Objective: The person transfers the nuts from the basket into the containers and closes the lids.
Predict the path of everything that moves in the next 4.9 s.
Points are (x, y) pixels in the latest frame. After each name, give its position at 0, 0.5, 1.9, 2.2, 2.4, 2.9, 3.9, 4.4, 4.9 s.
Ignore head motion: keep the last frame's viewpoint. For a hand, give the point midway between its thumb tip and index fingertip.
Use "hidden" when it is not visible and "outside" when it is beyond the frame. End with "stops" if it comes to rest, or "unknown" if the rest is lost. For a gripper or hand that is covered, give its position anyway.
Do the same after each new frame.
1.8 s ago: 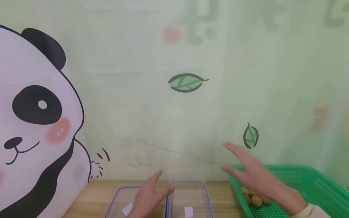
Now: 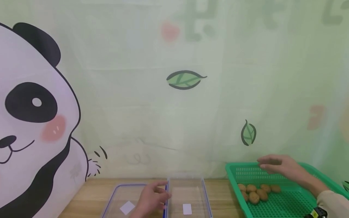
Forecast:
brown walnut: (275, 188) (275, 188) hidden (273, 185) (270, 181) (254, 164) (225, 159) (210, 168) (198, 179)
right hand: (250, 159) (256, 165) unknown

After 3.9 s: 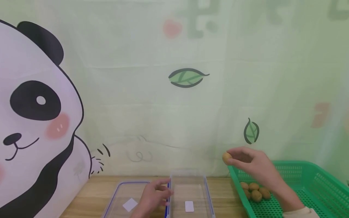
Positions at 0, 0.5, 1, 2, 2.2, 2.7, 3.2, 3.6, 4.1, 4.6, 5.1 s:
brown walnut: (227, 158) (211, 166) (199, 177) (183, 198) (181, 202) (177, 210) hidden hidden hidden outside hidden
right hand: (221, 152) (206, 160) (195, 170) (178, 191) (177, 194) (174, 201) (175, 205) (176, 204) (178, 193) (191, 174) (203, 162)

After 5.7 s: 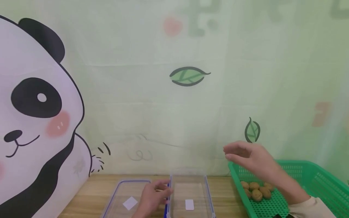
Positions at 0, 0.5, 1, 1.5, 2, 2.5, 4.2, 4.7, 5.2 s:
brown walnut: (269, 186) (269, 186) (269, 186) (269, 186) (269, 186) (269, 186) (271, 188) (265, 174) (254, 159)
right hand: (219, 149) (227, 147) (235, 150) (241, 156) (245, 163) (250, 169) (260, 182) (253, 168) (243, 155)

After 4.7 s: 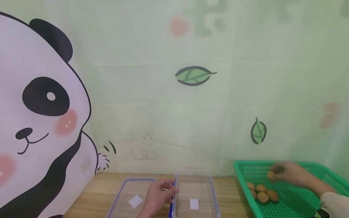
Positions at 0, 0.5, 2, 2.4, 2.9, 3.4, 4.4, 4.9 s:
brown walnut: (272, 176) (260, 160) (208, 180) (196, 196) (195, 209) (194, 213) (198, 217) (198, 217)
right hand: (259, 169) (249, 156) (203, 174) (192, 189) (190, 202) (190, 206) (191, 207) (190, 200)

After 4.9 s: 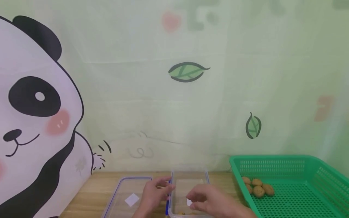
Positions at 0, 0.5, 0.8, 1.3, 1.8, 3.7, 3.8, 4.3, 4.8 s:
brown walnut: (268, 190) (268, 190) (268, 190) (268, 190) (268, 190) (268, 190) (268, 190) (268, 190) (262, 181)
right hand: (185, 197) (192, 180) (201, 169) (216, 155) (228, 152) (255, 177) (255, 177) (256, 180) unknown

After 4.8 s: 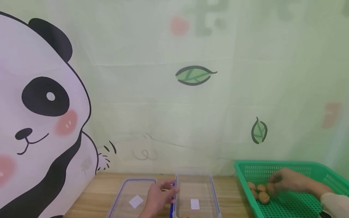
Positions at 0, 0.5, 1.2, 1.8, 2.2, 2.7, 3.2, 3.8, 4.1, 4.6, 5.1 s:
brown walnut: (268, 186) (262, 174) (243, 164) (233, 166) (223, 174) (214, 185) (207, 197) (206, 208) (207, 212) (207, 216) (207, 216)

